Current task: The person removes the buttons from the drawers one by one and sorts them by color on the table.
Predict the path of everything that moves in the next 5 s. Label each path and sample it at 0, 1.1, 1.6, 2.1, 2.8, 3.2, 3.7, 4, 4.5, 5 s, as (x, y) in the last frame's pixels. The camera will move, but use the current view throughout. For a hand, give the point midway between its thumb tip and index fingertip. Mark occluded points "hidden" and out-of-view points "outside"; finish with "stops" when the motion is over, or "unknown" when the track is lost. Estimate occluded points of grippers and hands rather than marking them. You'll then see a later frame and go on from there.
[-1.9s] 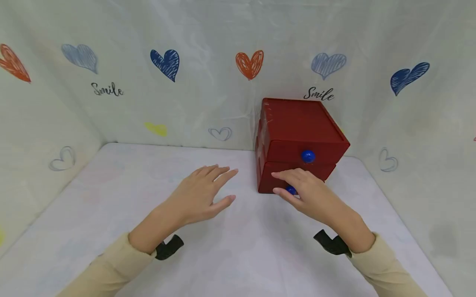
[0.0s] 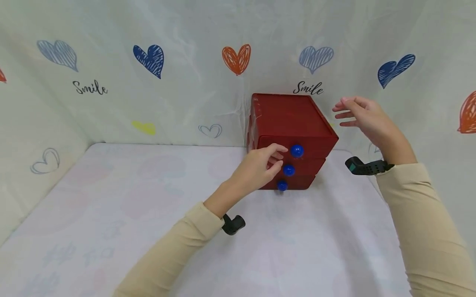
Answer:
red drawer with blue knob: (295, 147) (296, 146) (297, 145) (297, 145) (300, 151) (302, 158) (304, 162) (305, 164) (307, 168) (309, 176)
left hand: (283, 159) (301, 151) (302, 152) (302, 152) (304, 160) (308, 167) (309, 173) (310, 176) (313, 181) (316, 190)
right hand: (335, 102) (319, 116) (318, 119) (317, 121) (321, 119) stops

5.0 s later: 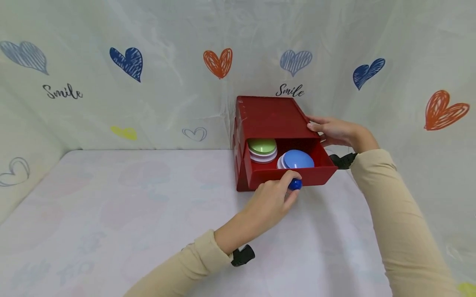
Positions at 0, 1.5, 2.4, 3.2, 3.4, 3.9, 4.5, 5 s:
red drawer with blue knob: (293, 176) (301, 197) stops
blue button with white base: (297, 160) (297, 160) (297, 160) (297, 160) (297, 160) (297, 160) (297, 160) (312, 176)
left hand: (300, 189) (308, 213) (304, 213) (275, 162) (272, 163) (291, 170) (303, 183) (303, 189)

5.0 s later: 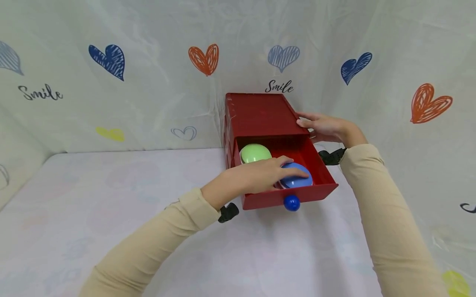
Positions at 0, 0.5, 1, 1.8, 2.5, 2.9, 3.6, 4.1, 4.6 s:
blue button with white base: (295, 176) (295, 176) (295, 175) (296, 172) (291, 160) (269, 148) (220, 154) (204, 160) (197, 165)
left hand: (292, 186) (292, 186) (294, 185) (298, 182) (296, 168) (273, 156) (222, 160) (205, 166) (199, 169)

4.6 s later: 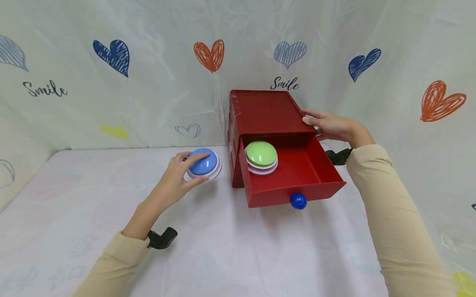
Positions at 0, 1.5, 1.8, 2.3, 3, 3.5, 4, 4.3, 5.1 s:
blue button with white base: (203, 163) (203, 177) stops
left hand: (204, 167) (203, 179) (203, 178) (202, 173) (207, 147) (227, 141) (254, 145) (265, 153) (269, 155)

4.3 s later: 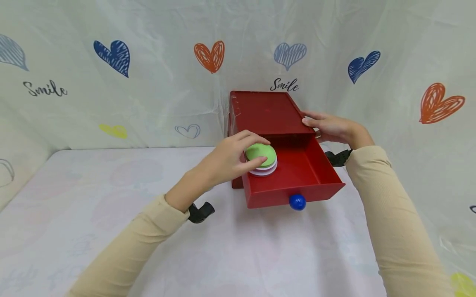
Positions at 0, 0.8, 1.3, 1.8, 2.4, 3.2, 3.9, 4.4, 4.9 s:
green button with white base: (261, 158) (261, 158) (261, 157) (262, 158) (262, 158) (269, 163) (270, 161) (270, 157) (270, 154)
left hand: (265, 153) (269, 156) (269, 161) (268, 162) (271, 163) (277, 166) (277, 164) (278, 162) (279, 160)

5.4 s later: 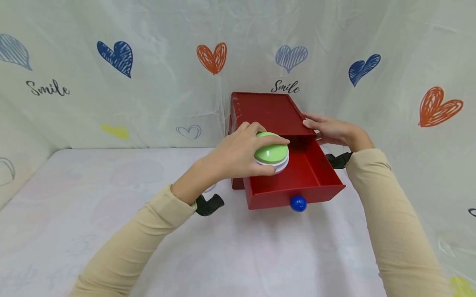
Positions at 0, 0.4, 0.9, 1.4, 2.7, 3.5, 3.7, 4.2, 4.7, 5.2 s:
green button with white base: (271, 152) (257, 148) (236, 146) (205, 149) (167, 169) (163, 177) (163, 179) stops
left hand: (279, 157) (266, 152) (243, 150) (211, 152) (169, 170) (165, 177) stops

